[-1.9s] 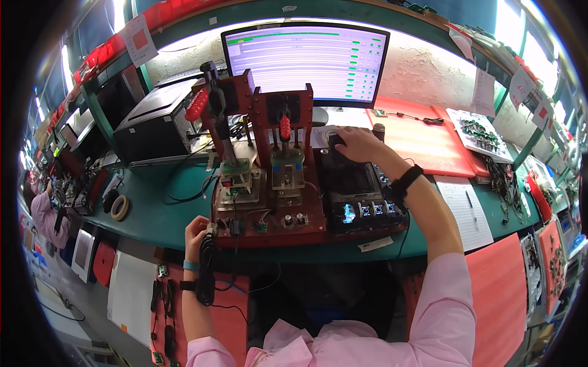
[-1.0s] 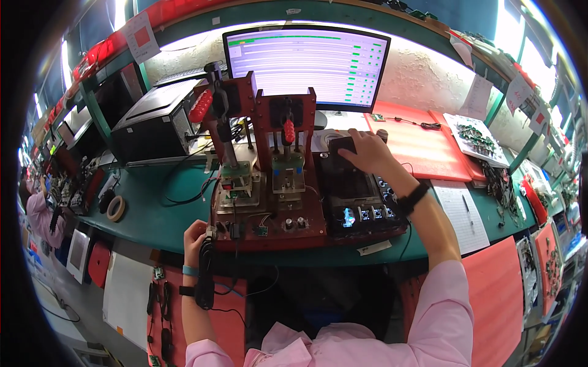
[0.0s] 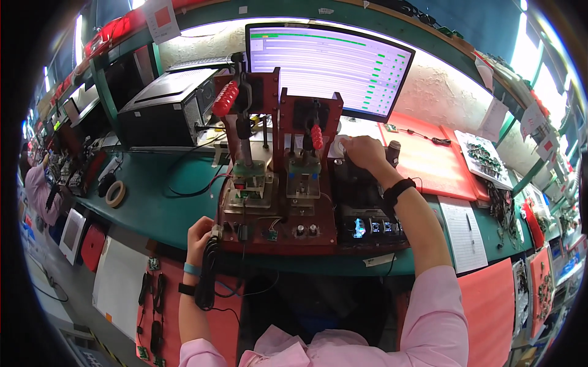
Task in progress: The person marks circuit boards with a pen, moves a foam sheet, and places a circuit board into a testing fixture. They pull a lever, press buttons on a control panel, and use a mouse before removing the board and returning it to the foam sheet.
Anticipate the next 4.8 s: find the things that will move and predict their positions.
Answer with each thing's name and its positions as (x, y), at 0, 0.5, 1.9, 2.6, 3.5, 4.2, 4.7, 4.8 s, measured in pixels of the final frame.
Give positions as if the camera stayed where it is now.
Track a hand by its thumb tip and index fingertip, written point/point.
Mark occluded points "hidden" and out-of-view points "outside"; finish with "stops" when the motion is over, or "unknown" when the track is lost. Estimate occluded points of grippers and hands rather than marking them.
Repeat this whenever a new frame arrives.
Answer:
right hand: (341, 142)/(355, 150) (339, 145)/(352, 153) (338, 140)/(347, 146) (347, 145)/(354, 150) (427, 222)/(436, 208) (425, 223)/(439, 206) (428, 220)/(434, 209) unknown

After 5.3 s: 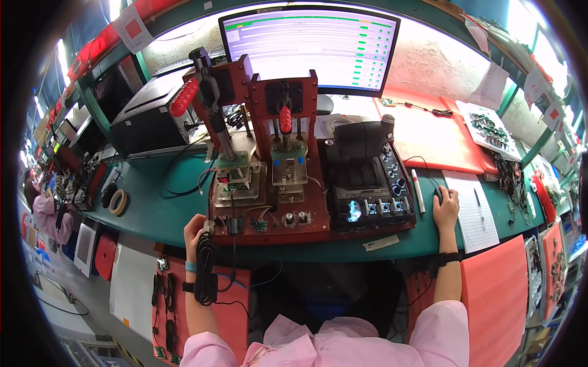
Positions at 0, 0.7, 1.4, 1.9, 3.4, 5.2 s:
right hand: (437, 197)/(442, 186) (436, 196)/(441, 185) (433, 196)/(438, 184) (433, 196)/(437, 185) (439, 188)/(452, 175) (242, 188)/(233, 175)

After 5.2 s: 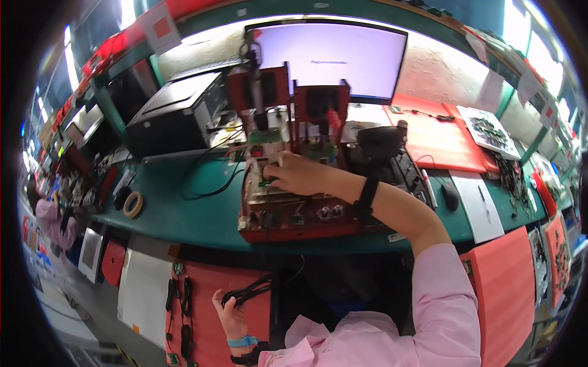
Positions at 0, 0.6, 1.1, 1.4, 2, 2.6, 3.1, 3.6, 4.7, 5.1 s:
green circuit board with black cable: (267, 183) (430, 220) (514, 316) (506, 357) outside (497, 366) (508, 352) hidden hidden hidden
green circuit board with black cable: (191, 364) (191, 364) (191, 364) (191, 364) (191, 364) (191, 364) (191, 364) (191, 364) outside (137, 292)
left hand: (232, 298)/(223, 288) (273, 290)/(271, 279) (444, 254)/(444, 243) (490, 261)/(495, 254) (501, 273)/(503, 271) (496, 266)/(496, 262) (444, 279)/(446, 277) (249, 303)/(243, 303) (190, 355)/(192, 357) (166, 290)/(168, 287)
right hand: (275, 185)/(265, 173) (418, 243)/(424, 227) (502, 327)/(516, 314) (497, 361)/(507, 354) outside outside/(499, 364) (497, 329)/(503, 323) (417, 263)/(414, 257) (362, 265)/(355, 260) (341, 264)/(328, 260)

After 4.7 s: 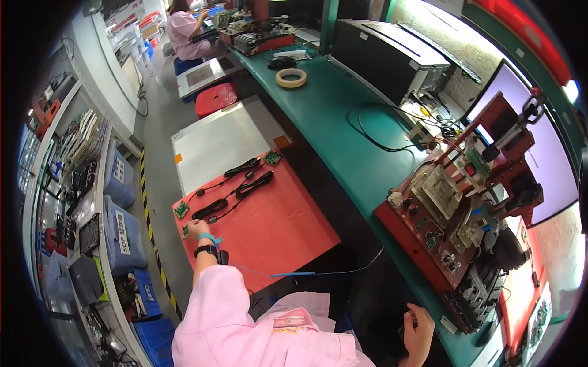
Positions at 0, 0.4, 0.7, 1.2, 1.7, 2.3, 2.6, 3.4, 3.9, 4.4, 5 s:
green circuit board with black cable: (187, 231) (249, 148) (436, 186) (464, 228) (454, 199) (448, 191) (448, 193) stops
red-handled clamp lever: (537, 96) (537, 96) (537, 96) (537, 96) (537, 96) (537, 96) (537, 96) (528, 126) (519, 133) stops
left hand: (198, 218)/(197, 221) (262, 169)/(266, 169) (363, 211)/(373, 218) (414, 254)/(423, 246) (396, 250)/(405, 216) (390, 255)/(395, 242) (376, 258)/(384, 237) (301, 264)/(308, 261) (307, 169)/(312, 164) (369, 203)/(373, 198) (373, 207)/(377, 200)
right hand: (408, 315)/(410, 306) (417, 305)/(417, 294) (434, 269)/(446, 246) (432, 253)/(447, 229) (440, 215)/(446, 190) (439, 203)/(442, 182) (436, 211)/(442, 186) (511, 118)/(506, 108) (479, 186)/(479, 167) (385, 261)/(389, 261) (387, 262)/(393, 262)

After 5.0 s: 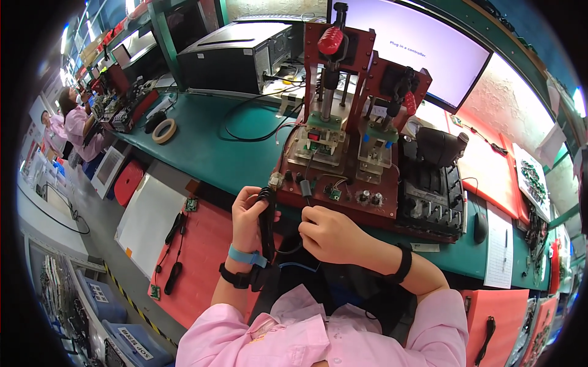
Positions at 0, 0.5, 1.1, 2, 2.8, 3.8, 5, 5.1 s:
left hand: (265, 199)/(266, 191) (257, 192)/(257, 184) (249, 184)/(253, 171) (288, 171)/(287, 162) (288, 169)/(285, 164) (312, 217)/(311, 188) (297, 206)/(302, 186) (296, 206)/(302, 186)
right hand: (306, 237)/(310, 234) (308, 237)/(309, 231) (295, 180)/(298, 173) (296, 179)/(293, 169) (295, 182)/(294, 168) (318, 183)/(312, 172) (325, 198)/(318, 188) (330, 195)/(327, 186)

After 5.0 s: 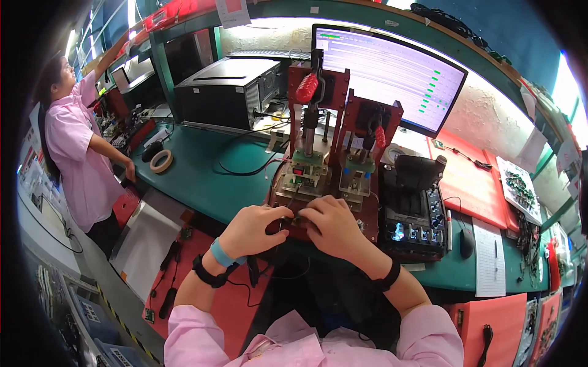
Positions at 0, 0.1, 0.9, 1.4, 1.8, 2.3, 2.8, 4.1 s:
left hand: (285, 234)/(290, 216) (284, 233)/(289, 215) (289, 233)/(293, 216) (291, 237)/(295, 219) (290, 237)/(294, 218) (288, 238)/(292, 220) (240, 192)/(244, 186) (262, 191)/(262, 194)
right hand: (311, 226)/(305, 216) (315, 223)/(312, 215) (317, 220)/(315, 216) (324, 244)/(315, 225) (333, 248)/(326, 227) (330, 254)/(323, 233) (348, 226)/(348, 221) (348, 219)/(350, 220)

